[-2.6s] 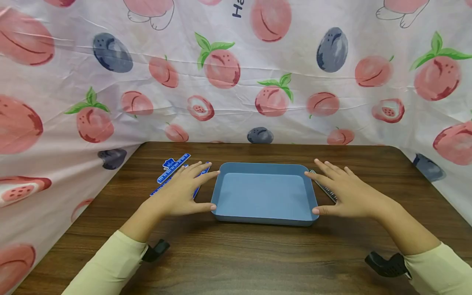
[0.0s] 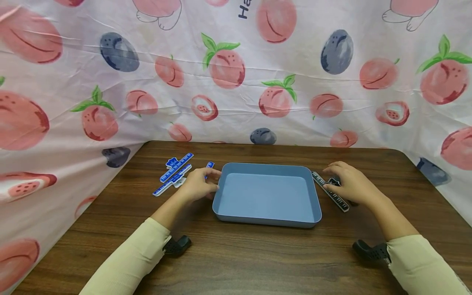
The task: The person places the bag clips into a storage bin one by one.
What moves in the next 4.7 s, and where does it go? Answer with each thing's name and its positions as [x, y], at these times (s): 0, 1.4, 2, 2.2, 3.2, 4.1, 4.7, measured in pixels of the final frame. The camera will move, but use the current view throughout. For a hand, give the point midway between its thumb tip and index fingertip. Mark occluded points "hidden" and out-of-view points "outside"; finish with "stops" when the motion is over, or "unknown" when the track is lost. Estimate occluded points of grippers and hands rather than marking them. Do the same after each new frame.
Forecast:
black piano-key bag clip: [330, 191] [330, 192] [332, 197] [333, 196] [337, 187] [328, 187] [310, 187]
right hand: [315, 179] [314, 189] [315, 193] [317, 193] [322, 182] [312, 182] [295, 184]

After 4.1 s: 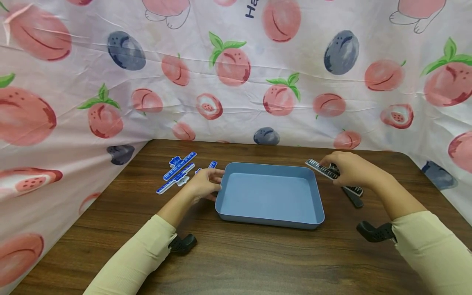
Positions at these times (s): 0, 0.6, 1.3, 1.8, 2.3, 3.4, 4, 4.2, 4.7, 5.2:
black piano-key bag clip: [333, 177] [317, 178] [298, 182] [283, 184] [278, 189] stops
right hand: [318, 174] [302, 176] [285, 181] [270, 183] [265, 188] [262, 186] [263, 184] [266, 185] [275, 184] [286, 180]

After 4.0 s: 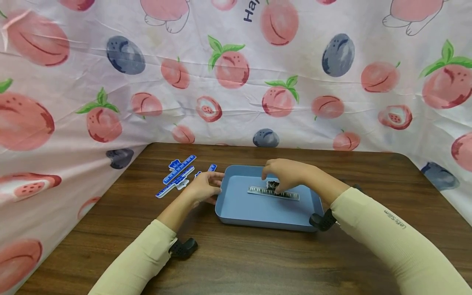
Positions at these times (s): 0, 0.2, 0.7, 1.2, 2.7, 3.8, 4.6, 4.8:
right hand: [261, 186] [263, 187] [272, 186] [283, 183] [329, 183] [334, 190] stops

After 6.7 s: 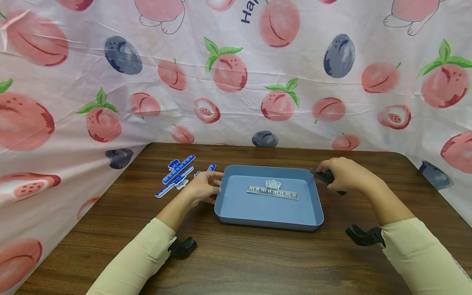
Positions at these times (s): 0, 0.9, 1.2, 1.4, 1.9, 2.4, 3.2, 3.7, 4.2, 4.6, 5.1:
plain black bag clip: [327, 179] [308, 176] [301, 178] [298, 180] [294, 188] stops
right hand: [313, 180] [295, 179] [288, 179] [286, 180] [282, 186] [282, 187] [281, 185] [284, 187] [288, 190] [292, 192] [304, 196]

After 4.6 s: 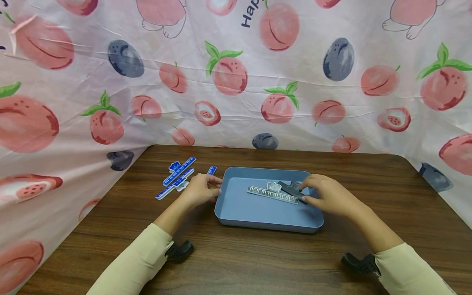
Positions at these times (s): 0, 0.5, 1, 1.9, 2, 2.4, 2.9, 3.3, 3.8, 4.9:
blue piano-key bag clip: [208, 175] [208, 175] [208, 175] [208, 175] [208, 175] [208, 175] [205, 185] [203, 186] [202, 188] [211, 181]
left hand: [214, 187] [208, 187] [199, 189] [193, 185] [194, 185] [194, 182] [197, 180] [198, 182] [197, 184] [205, 175]
right hand: [292, 194] [304, 197] [315, 197] [307, 191] [307, 191] [307, 195] stops

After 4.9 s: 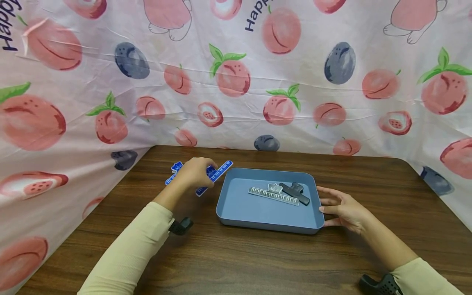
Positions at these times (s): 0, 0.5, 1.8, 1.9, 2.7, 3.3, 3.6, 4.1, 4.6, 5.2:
blue piano-key bag clip: [215, 177] [223, 175] [248, 170] [249, 171] [250, 180] [249, 184] stops
left hand: [208, 175] [216, 174] [240, 171] [241, 171] [241, 180] [240, 184] [239, 185] [242, 181] [240, 180] [236, 175]

